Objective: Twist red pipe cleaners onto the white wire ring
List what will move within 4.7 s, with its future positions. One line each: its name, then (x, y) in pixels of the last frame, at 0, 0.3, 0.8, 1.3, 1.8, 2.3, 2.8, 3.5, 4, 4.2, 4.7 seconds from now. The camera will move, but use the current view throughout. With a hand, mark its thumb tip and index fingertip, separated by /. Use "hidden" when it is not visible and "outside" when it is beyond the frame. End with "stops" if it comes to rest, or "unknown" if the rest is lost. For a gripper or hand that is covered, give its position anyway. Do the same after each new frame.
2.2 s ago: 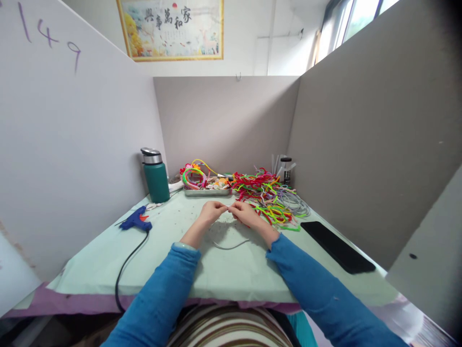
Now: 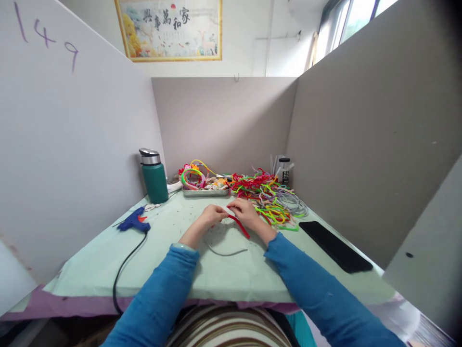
red pipe cleaner: (234, 200) (233, 202) (236, 199) (224, 199) (233, 198) stops
right hand: (232, 208)/(227, 209) (233, 204)/(228, 204) (235, 196)/(233, 196) (221, 216)/(217, 218) (229, 201)/(230, 208) (231, 201)/(233, 207) (231, 202)/(235, 209) (228, 207)/(229, 211) (228, 205)/(227, 207) (229, 205)/(230, 210) (229, 204)/(231, 209)

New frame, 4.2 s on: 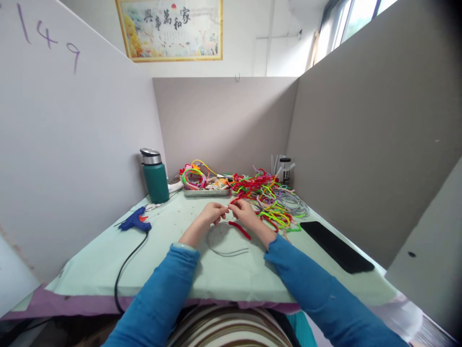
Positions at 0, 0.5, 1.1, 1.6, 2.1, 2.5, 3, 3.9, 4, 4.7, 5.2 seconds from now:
red pipe cleaner: (236, 200) (236, 199) (236, 198) (236, 200) (237, 200) (234, 201) (232, 202) (231, 202) (231, 202) (230, 205) (224, 213)
left hand: (229, 209)/(228, 213) (228, 207)/(228, 209) (229, 209)/(229, 211) (229, 209)/(229, 207) (229, 208)/(231, 211) (224, 209)/(225, 212) (224, 206)/(225, 200) (227, 206)/(229, 210) (225, 207)/(227, 211) (224, 208)/(226, 211) (230, 206)/(231, 211)
right hand: (229, 205)/(230, 209) (230, 204)/(232, 208) (231, 202)/(231, 207) (228, 204)/(230, 209) (230, 202)/(232, 208) (236, 196)/(236, 200) (235, 196)/(234, 201) (235, 197)/(231, 202) (238, 195)/(234, 199) (239, 196)/(236, 199) (232, 201)/(231, 205)

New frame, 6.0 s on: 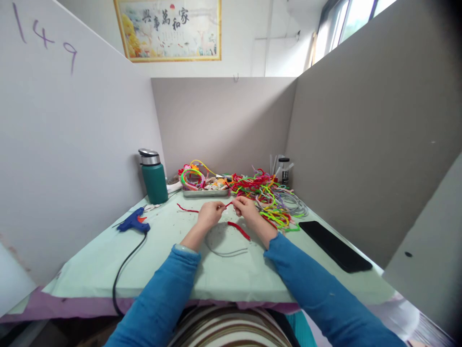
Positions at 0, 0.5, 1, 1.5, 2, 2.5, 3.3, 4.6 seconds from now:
red pipe cleaner: (227, 205) (226, 207) (226, 209) (225, 210) (224, 210) (224, 209) (224, 208) (229, 191)
right hand: (233, 201)/(235, 207) (232, 209)/(234, 212) (231, 209)/(229, 210) (229, 211)/(228, 212) (229, 210)/(228, 213) (229, 210)/(230, 215) (227, 213)/(225, 213) (239, 202)/(237, 203)

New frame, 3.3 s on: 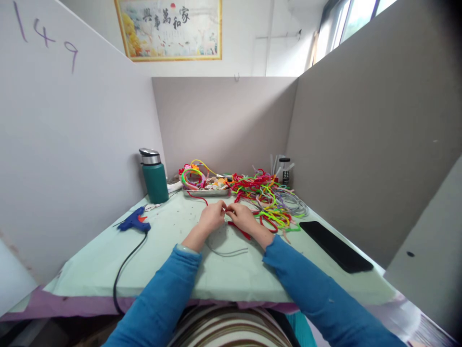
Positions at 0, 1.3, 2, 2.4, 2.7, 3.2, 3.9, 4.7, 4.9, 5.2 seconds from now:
white wire ring partly wrapped in red: (230, 223) (230, 223) (229, 222) (230, 215) (230, 216) (230, 217) (230, 215) (230, 215) (231, 214) (233, 211)
red pipe cleaner: (224, 208) (229, 191) (229, 194) (241, 179) (235, 194) (228, 197) (227, 198) (227, 198) (228, 198) (232, 200)
left hand: (223, 211)/(225, 208) (225, 213)/(226, 214) (221, 221)/(225, 221) (222, 217)/(227, 216) (224, 216)/(228, 217) (225, 218)/(228, 221) (228, 216)/(228, 219) (228, 216)/(228, 218) (229, 215)/(228, 217) (229, 211)/(229, 213)
right hand: (228, 212)/(226, 213) (239, 202)/(237, 203) (237, 203)/(237, 204) (242, 194)/(243, 196) (233, 204)/(235, 206) (228, 212)/(231, 214) (226, 212)/(230, 215) (226, 210)/(231, 214) (228, 209)/(232, 213) (231, 207)/(233, 211)

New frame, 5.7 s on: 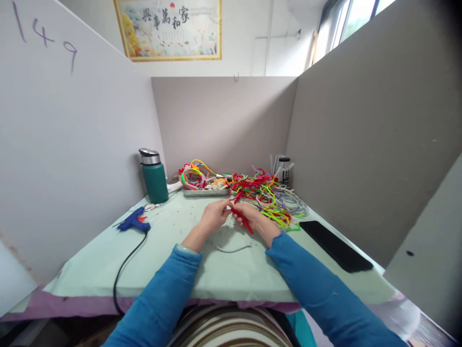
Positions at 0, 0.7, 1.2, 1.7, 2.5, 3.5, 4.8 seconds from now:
white wire ring partly wrapped in red: (233, 210) (232, 210) (231, 209) (231, 210) (224, 205) stops
red pipe cleaner: (237, 200) (237, 199) (237, 199) (236, 199) (227, 212) (231, 199) (230, 203)
left hand: (230, 210)/(233, 208) (229, 211)/(232, 210) (230, 210)/(231, 212) (229, 210)/(230, 213) (220, 206)/(222, 207) (220, 206)/(221, 204) (220, 204)/(221, 203)

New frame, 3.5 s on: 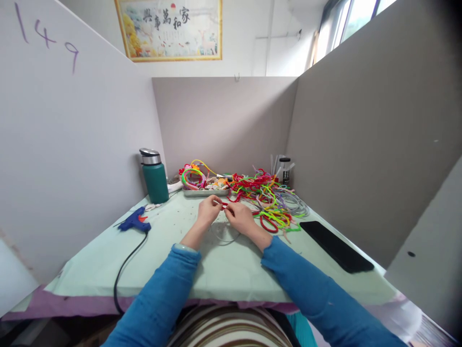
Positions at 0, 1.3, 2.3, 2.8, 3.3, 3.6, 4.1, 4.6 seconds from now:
white wire ring partly wrapped in red: (224, 205) (224, 205) (225, 207) (230, 211) (229, 211) (230, 213) (230, 214) (227, 211)
left hand: (220, 206)/(221, 204) (220, 204)/(221, 203) (221, 205)/(223, 206) (227, 209)/(228, 211) stops
right hand: (227, 210)/(226, 213) (225, 208)/(228, 218) (235, 199)/(232, 199) (237, 204)/(236, 200) (235, 203)/(237, 200) (234, 206)/(239, 207) (231, 206)/(231, 210) (228, 211)/(226, 215)

